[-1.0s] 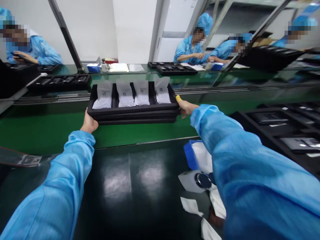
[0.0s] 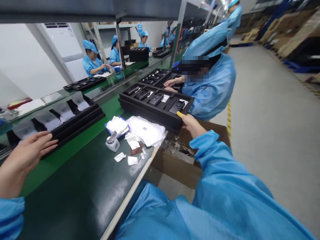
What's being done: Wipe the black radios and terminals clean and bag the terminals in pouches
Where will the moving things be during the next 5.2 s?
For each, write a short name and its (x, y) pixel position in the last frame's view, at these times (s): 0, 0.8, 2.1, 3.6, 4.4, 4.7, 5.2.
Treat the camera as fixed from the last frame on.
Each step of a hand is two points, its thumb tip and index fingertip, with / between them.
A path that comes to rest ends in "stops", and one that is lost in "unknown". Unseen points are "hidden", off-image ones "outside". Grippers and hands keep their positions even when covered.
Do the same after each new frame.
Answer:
black foam radio tray: (162, 102) (162, 111) outside outside stops
black handheld radio: (133, 91) (143, 96) outside outside stops
black handheld radio: (144, 95) (157, 102) outside outside stops
black handheld radio: (157, 99) (174, 109) (63, 227) (71, 213) (67, 218) (64, 219) (64, 227)
black handheld radio: (177, 107) (205, 122) (96, 186) (94, 193) (89, 199) (90, 195) (90, 200)
left hand: (53, 136)/(50, 133) (152, 115)/(151, 119) outside (77, 222)/(54, 212) (71, 226)/(53, 220) (74, 226)/(60, 217) (68, 232)/(49, 222)

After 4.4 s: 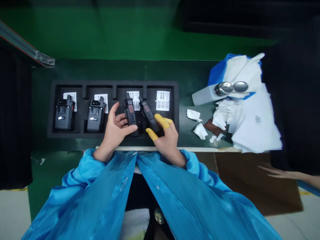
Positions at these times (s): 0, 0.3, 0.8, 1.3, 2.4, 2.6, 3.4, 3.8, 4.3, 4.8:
black handheld radio: (64, 115) (64, 115) (64, 115) (64, 115) (64, 115) (64, 115) (65, 113) (70, 112) (72, 111) (48, 116)
black handheld radio: (96, 116) (96, 116) (96, 116) (96, 116) (96, 116) (96, 116) (96, 116) (96, 116) (87, 117) (87, 113)
black handheld radio: (131, 115) (129, 113) (132, 121) (116, 118) (127, 108) (128, 91) stops
black handheld radio: (149, 117) (148, 113) (154, 121) (159, 119) (165, 106) (168, 92) (160, 93) stops
left hand: (136, 126)/(118, 103) (137, 128)/(123, 106) (130, 126)/(126, 108) (125, 120)/(119, 108) (138, 122)/(121, 87) (131, 91)/(122, 75) (80, 118)/(59, 103) (79, 121)/(62, 105) (78, 121)/(61, 104) (65, 128)/(61, 112)
right hand: (148, 127)/(154, 113) (148, 124)/(150, 109) (151, 127)/(153, 117) (162, 126)/(154, 110) (165, 112)/(164, 99) (162, 97)/(173, 78) (123, 130)/(121, 116) (97, 137)/(105, 118) (88, 135)/(89, 115) (79, 128)/(94, 103)

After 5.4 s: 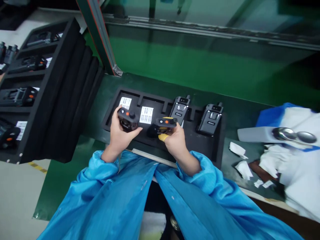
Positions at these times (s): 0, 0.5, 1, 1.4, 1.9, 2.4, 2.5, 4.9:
black handheld radio: (127, 119) (140, 129) (142, 120) (144, 121) (130, 108) (131, 94) (133, 94) (150, 101)
black handheld radio: (164, 125) (172, 130) (176, 135) (174, 132) (161, 119) (152, 100) (153, 100) (167, 102)
crumpled white cloth: (274, 159) (274, 159) (274, 159) (274, 159) (274, 159) (274, 159) (274, 159) (290, 159)
left hand: (142, 127)/(123, 106) (147, 129)/(133, 113) (130, 123)/(136, 107) (147, 137)/(128, 100) (136, 118)/(129, 93) (128, 94)/(127, 89) (126, 94)/(124, 87) unknown
right hand: (158, 135)/(160, 120) (168, 138)/(167, 125) (176, 132)/(166, 122) (175, 132)/(165, 121) (164, 123)/(166, 114) (150, 106)/(157, 93) (153, 110)/(158, 96) (292, 171)/(286, 162)

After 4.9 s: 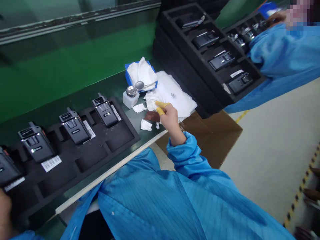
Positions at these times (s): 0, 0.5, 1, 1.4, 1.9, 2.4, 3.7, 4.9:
small white wipe: (139, 108) (139, 108) (139, 108) (139, 108) (139, 108) (139, 108) (131, 121) (135, 133)
crumpled white cloth: (153, 102) (153, 102) (132, 91) (132, 93) (151, 101) stops
right hand: (156, 109)/(153, 105) (155, 111)/(160, 110) (137, 94)/(132, 95) (140, 96)/(137, 100) (157, 96)/(150, 94) (153, 114)/(146, 112) (128, 130)/(133, 126) (128, 122)/(128, 116)

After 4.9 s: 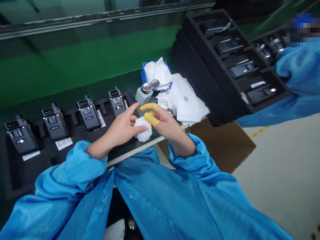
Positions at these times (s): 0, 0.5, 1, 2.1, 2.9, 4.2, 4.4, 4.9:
black handheld radio: (118, 103) (118, 103) (118, 103) (118, 102) (118, 124) (117, 123) stops
small white wipe: (143, 129) (132, 119) (144, 122) (145, 90) (128, 113) (121, 121) (123, 124) (120, 120)
left hand: (148, 130)/(143, 107) (127, 111)/(126, 114) (127, 117)/(121, 111) (130, 104)/(117, 87) (119, 134)/(120, 115) (120, 132)/(122, 114) stops
right hand: (143, 114)/(141, 110) (141, 122)/(146, 119) (143, 117)/(146, 108) (149, 89)/(146, 89) (133, 113)/(120, 113) (127, 119)/(118, 125) (129, 122)/(120, 127) (125, 117)/(116, 122)

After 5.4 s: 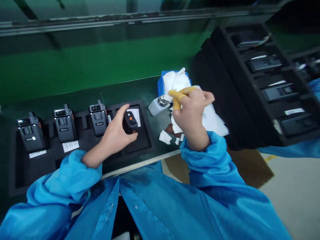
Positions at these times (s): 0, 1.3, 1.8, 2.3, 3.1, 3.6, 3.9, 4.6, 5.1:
black handheld radio: (99, 119) (109, 137) (111, 141) (110, 140) (112, 139) (110, 140) (110, 140) (109, 138) (108, 116)
black handheld radio: (130, 121) (123, 114) stops
small white wipe: (169, 96) (116, 125) (108, 139) (106, 137) (108, 134) (112, 133) (106, 138) (124, 132) (126, 132)
left hand: (133, 131)/(129, 105) (108, 146)/(108, 128) (108, 149)/(110, 132) (109, 149)/(110, 132) (113, 146)/(111, 132) (109, 148)/(109, 132) (110, 148)/(110, 132) (110, 146)/(110, 129) (109, 112)/(93, 93)
right hand: (177, 102)/(168, 95) (126, 126)/(111, 126) (117, 138)/(110, 144) (113, 138)/(109, 142) (118, 138)/(115, 146) (121, 137)/(116, 142) (114, 139)/(106, 145) (134, 133)/(120, 133) (136, 135)/(122, 133)

